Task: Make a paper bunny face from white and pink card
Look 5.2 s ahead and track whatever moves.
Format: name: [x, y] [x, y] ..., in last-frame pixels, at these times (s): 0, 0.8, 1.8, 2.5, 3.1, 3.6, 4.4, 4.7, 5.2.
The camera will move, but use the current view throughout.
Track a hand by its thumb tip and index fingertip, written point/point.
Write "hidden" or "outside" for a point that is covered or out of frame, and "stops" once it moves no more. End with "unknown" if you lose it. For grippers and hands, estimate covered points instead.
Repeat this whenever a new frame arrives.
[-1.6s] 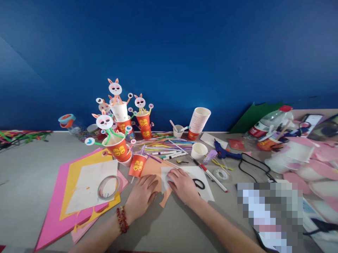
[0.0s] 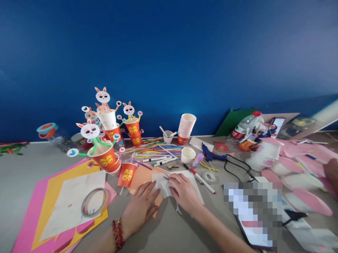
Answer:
black marker pen: [186, 167] [186, 167] [186, 166] [179, 174] [172, 197] [171, 214] [181, 165] stops
left hand: [156, 204]/[162, 190] [155, 206]/[160, 193] [175, 167]/[176, 169] [169, 167]/[172, 167] [163, 196]/[161, 197] [157, 217]/[157, 218] [152, 201]/[158, 203] [154, 194]/[159, 184] [170, 216]/[175, 199]
right hand: [172, 186]/[168, 184] [176, 182]/[172, 179] [192, 171]/[190, 171] [188, 178]/[187, 180] [179, 201]/[179, 201] [173, 215]/[176, 218] [178, 189]/[173, 188] [170, 192]/[165, 192] [156, 229]/[149, 226]

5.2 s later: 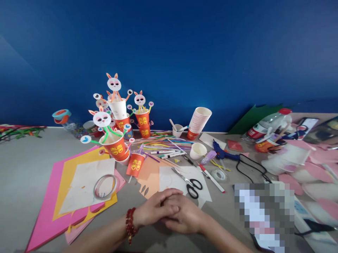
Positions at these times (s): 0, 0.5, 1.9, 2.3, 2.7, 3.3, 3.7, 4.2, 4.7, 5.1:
red paper cup with purple straws: [136, 165] [136, 165] [141, 177] [140, 176] [141, 175] [141, 172] [144, 169] [146, 169] [147, 171] [138, 165]
short white paper cup: [198, 151] [198, 151] [198, 151] [200, 143] [197, 148] stops
left hand: [179, 211]/[184, 194] [135, 176]/[137, 173] [138, 188]/[131, 172] [136, 187]/[131, 171] [137, 184]/[131, 169] [137, 182]/[131, 167] [142, 179]/[135, 165] [140, 179]/[136, 167] [140, 190]/[138, 174] [112, 192]/[113, 184]
right hand: [163, 220]/[156, 215] [191, 181]/[187, 182] [205, 158]/[202, 150] [202, 146]/[200, 136] [198, 151]/[197, 140] [197, 149]/[196, 139] [179, 201]/[172, 189] [173, 202]/[166, 194] [165, 207]/[162, 198] [166, 205]/[162, 199]

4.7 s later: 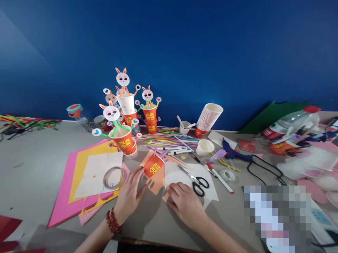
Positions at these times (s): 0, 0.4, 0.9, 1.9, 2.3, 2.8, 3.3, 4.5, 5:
red paper cup with purple straws: [154, 166] [145, 158] stops
large tape roll: [113, 178] [113, 178] hidden hidden hidden hidden hidden [89, 181] [105, 188]
left hand: [146, 183]/[145, 168] [120, 183]/[121, 175] [131, 175]/[131, 173] [127, 172]/[127, 175] [125, 172]/[124, 174] [130, 171]/[129, 174] [125, 173]/[124, 178] [90, 191]/[91, 188] [106, 197]/[106, 185]
right hand: [170, 202]/[167, 193] [172, 200]/[167, 193] [172, 202]/[167, 193] [168, 198]/[168, 197] [141, 204]/[143, 198] [142, 206]/[145, 198] [135, 199]/[139, 195] [124, 208]/[125, 201] [126, 201]/[119, 195]

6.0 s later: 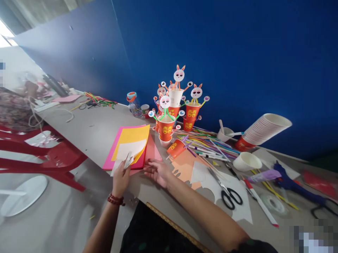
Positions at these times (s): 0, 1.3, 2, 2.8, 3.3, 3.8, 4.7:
light pink card sheet: [152, 151] [150, 148] [136, 144] [225, 186] [234, 198] [219, 195] [205, 192]
right hand: [148, 163]/[149, 160] [137, 168]/[135, 159] [152, 164]/[149, 158] [305, 205]/[299, 200] [320, 244]/[294, 228] unknown

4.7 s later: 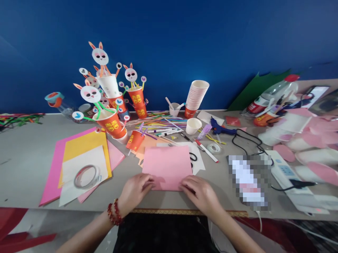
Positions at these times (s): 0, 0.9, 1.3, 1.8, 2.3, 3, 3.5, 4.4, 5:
left hand: [154, 183]/[154, 181] [168, 222]/[170, 190] [167, 222]/[167, 192] [161, 220]/[162, 194] [147, 193]/[146, 196] [148, 195]/[153, 187] [171, 232]/[171, 195] [169, 227]/[167, 192] [169, 223]/[168, 193]
right hand: [182, 185]/[181, 188] [174, 188]/[176, 191] [175, 185]/[179, 188] [176, 186]/[180, 189] [179, 192]/[180, 194] [187, 187]/[191, 192] [187, 187]/[191, 192] [188, 187]/[191, 192] [187, 193]/[181, 186]

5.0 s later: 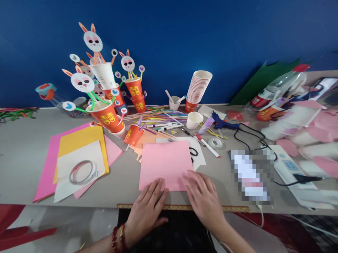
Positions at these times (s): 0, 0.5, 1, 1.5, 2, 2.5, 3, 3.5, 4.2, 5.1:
light pink card sheet: [166, 165] [167, 166] [167, 159] [166, 157] [166, 159] [166, 160] [163, 158] [164, 153] [164, 138] [172, 145]
left hand: [168, 218]/[168, 188] [157, 219]/[157, 189] [144, 206]/[146, 182] [143, 199]/[145, 178] [140, 201]/[142, 181] [145, 209]/[148, 179] [132, 162]/[136, 160] [157, 174]/[158, 175] [161, 163]/[165, 163] [165, 169]/[169, 163]
right hand: [187, 188]/[181, 181] [194, 201]/[184, 189] [199, 193]/[189, 180] [198, 190]/[189, 178] [200, 191]/[191, 179] [205, 190]/[197, 180] [181, 170]/[175, 167] [173, 172]/[169, 171] [200, 154]/[196, 148] [187, 162]/[187, 164]

